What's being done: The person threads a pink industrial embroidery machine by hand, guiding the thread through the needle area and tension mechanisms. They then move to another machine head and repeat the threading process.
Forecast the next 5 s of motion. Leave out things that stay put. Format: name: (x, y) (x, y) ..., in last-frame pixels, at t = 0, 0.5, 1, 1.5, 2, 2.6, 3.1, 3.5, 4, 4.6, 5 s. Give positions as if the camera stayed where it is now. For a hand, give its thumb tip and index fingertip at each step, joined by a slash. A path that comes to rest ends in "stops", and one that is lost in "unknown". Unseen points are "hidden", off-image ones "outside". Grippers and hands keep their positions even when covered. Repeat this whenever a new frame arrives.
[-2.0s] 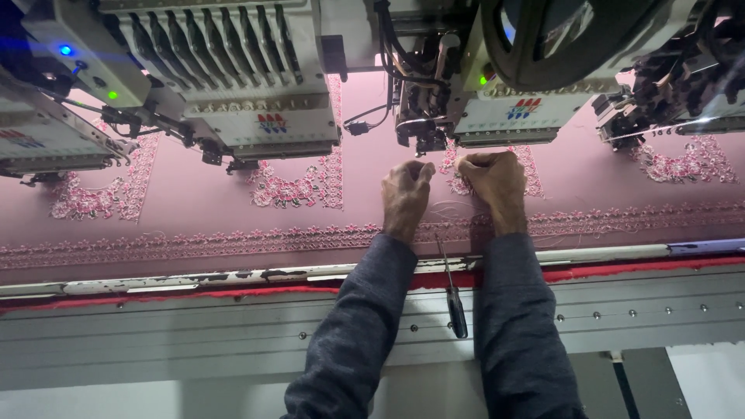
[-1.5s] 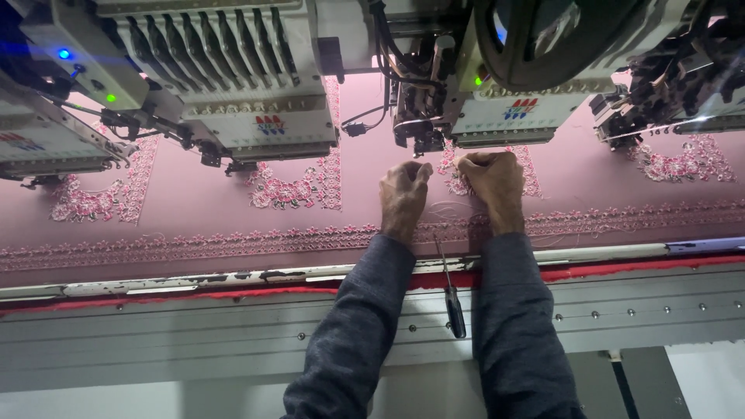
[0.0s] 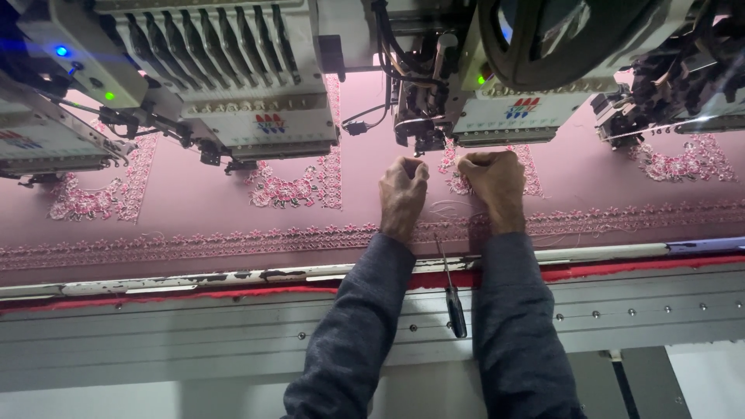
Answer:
thin pink embroidery thread: (439, 163) (439, 164) (440, 163) (439, 161) (447, 160) (450, 158) (452, 156) (453, 156) (451, 156) (451, 163) (449, 167)
left hand: (425, 166)/(426, 165) (424, 166)/(424, 165) (424, 166)/(424, 165) (425, 166)/(419, 165) (434, 165)/(433, 156) (436, 162)/(441, 152) (439, 164)/(422, 148) (444, 165)/(423, 149) (440, 165)/(420, 149) (446, 154)/(422, 150) (450, 154)/(421, 151)

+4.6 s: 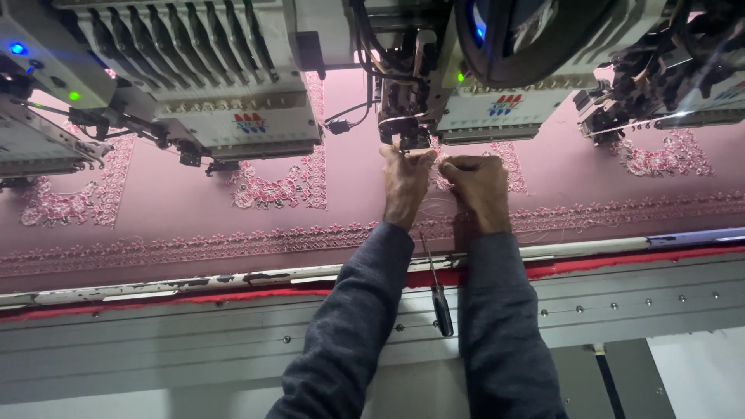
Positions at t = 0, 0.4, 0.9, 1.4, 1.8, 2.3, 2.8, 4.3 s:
left hand: (432, 151)/(408, 148) (435, 152)/(407, 149) (423, 161)/(417, 161) (433, 160)/(429, 158) (436, 161)/(433, 154) (424, 159)/(430, 152) (424, 158)/(426, 151) (426, 161)/(426, 160)

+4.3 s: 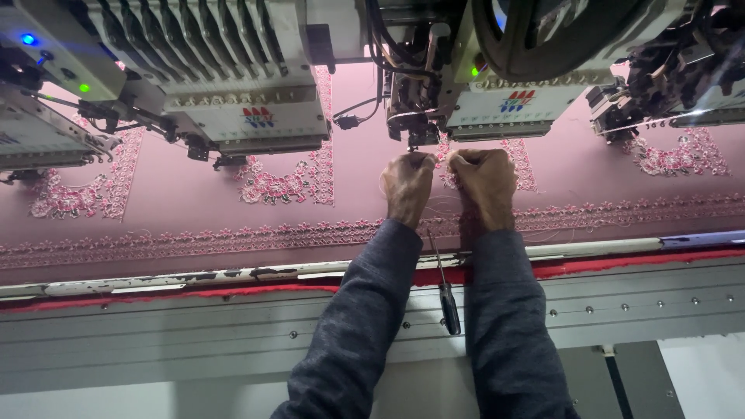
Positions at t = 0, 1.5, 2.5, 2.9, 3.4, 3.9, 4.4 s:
left hand: (433, 159)/(434, 157) (434, 157)/(433, 156) (434, 159)/(433, 157) (435, 158)/(433, 157) (430, 161)/(432, 156) (433, 161)/(416, 156) (433, 158)/(418, 145)

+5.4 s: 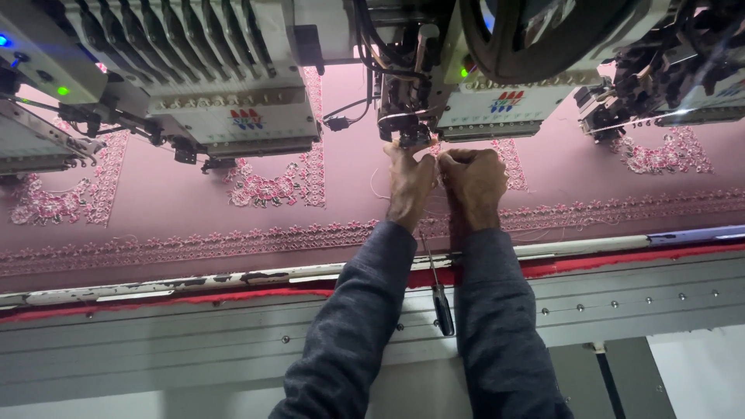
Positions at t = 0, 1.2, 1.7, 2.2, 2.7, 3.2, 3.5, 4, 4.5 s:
left hand: (426, 160)/(406, 143) (424, 161)/(406, 147) (427, 162)/(408, 146) (427, 161)/(405, 146) (425, 160)/(406, 147) (430, 156)/(433, 149) (425, 152)/(404, 146) (427, 154)/(377, 145) (432, 182)/(403, 161)

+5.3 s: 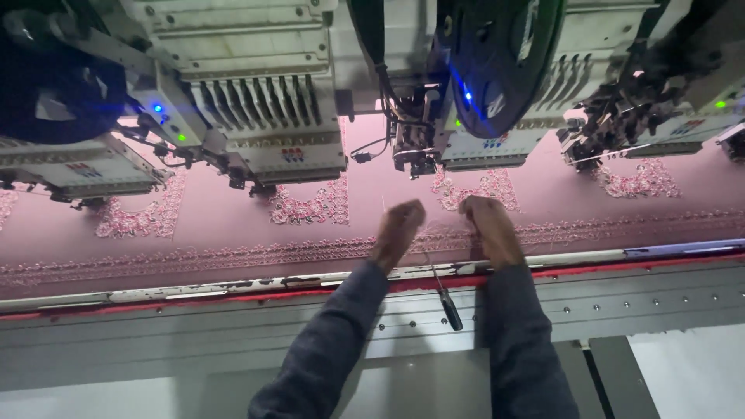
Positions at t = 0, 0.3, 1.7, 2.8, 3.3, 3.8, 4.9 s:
black-handled screwdriver: (445, 296) (445, 296) (445, 296) hidden hidden hidden outside
thin pink embroidery thread: (438, 206) (450, 168) (417, 245) hidden hidden hidden hidden
left hand: (421, 213)/(429, 221) (432, 168)/(437, 171) (399, 244)/(407, 239) (413, 256)/(424, 251) (421, 244)/(421, 236) (421, 251)/(413, 243) outside
right hand: (464, 207)/(461, 215) (476, 164)/(475, 175) (411, 264)/(427, 262) (419, 261)/(419, 261) (442, 238)/(451, 238) (428, 266)/(426, 259) outside

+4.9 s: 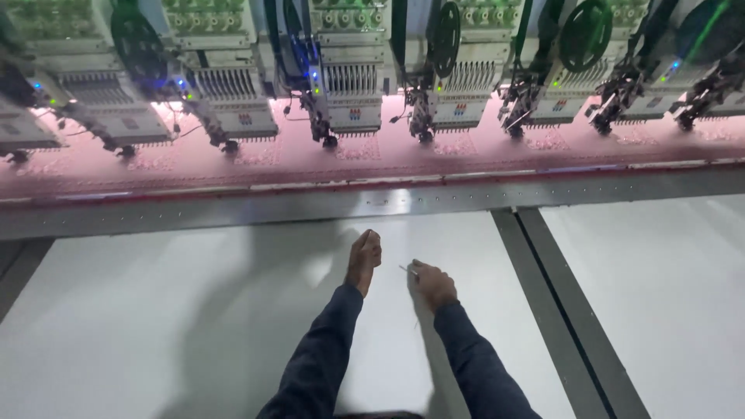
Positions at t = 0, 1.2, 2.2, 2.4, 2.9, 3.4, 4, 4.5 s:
black-handled screwdriver: (417, 275) outside outside outside outside outside stops
left hand: (374, 235)/(376, 244) outside outside outside outside outside outside outside
right hand: (415, 276)/(409, 271) outside outside outside outside outside outside outside

